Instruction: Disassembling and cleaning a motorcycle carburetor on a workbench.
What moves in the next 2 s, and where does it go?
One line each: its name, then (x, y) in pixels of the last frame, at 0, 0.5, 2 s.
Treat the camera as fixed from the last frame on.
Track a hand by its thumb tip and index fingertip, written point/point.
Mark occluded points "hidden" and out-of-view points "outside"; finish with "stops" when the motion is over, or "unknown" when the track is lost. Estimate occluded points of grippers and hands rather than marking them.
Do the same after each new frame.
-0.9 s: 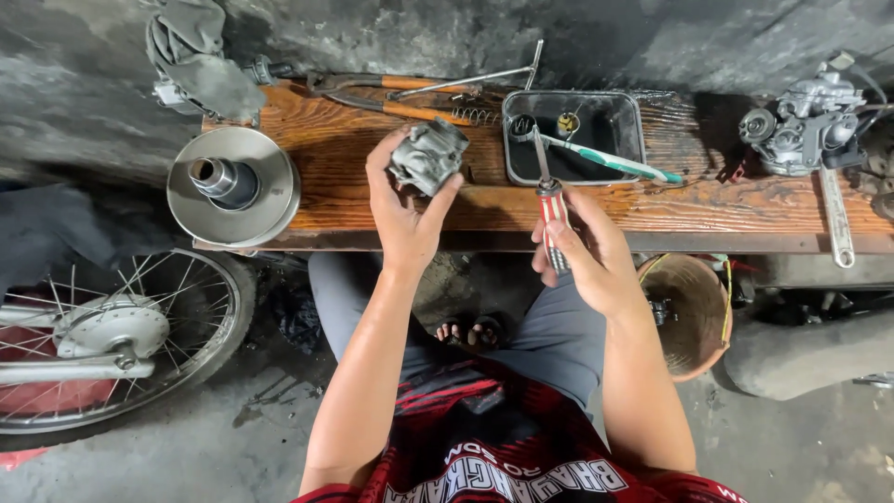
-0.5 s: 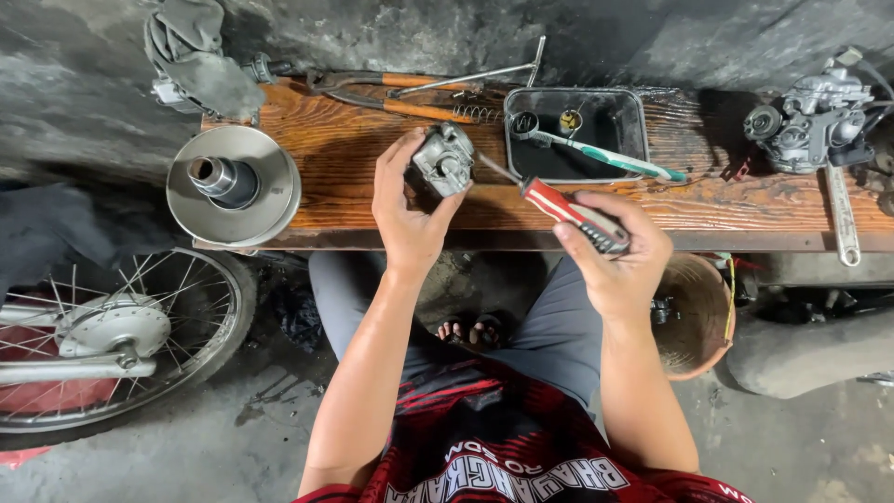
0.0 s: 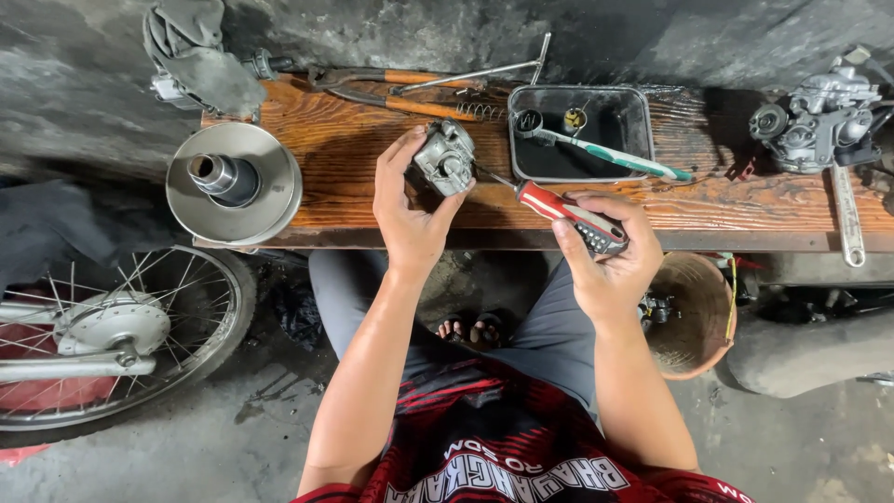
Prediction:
small grey metal carburetor body: (444, 158) (445, 157) (465, 159)
left hand: (474, 177)/(422, 135) (473, 177)/(426, 138) (483, 175)/(457, 142)

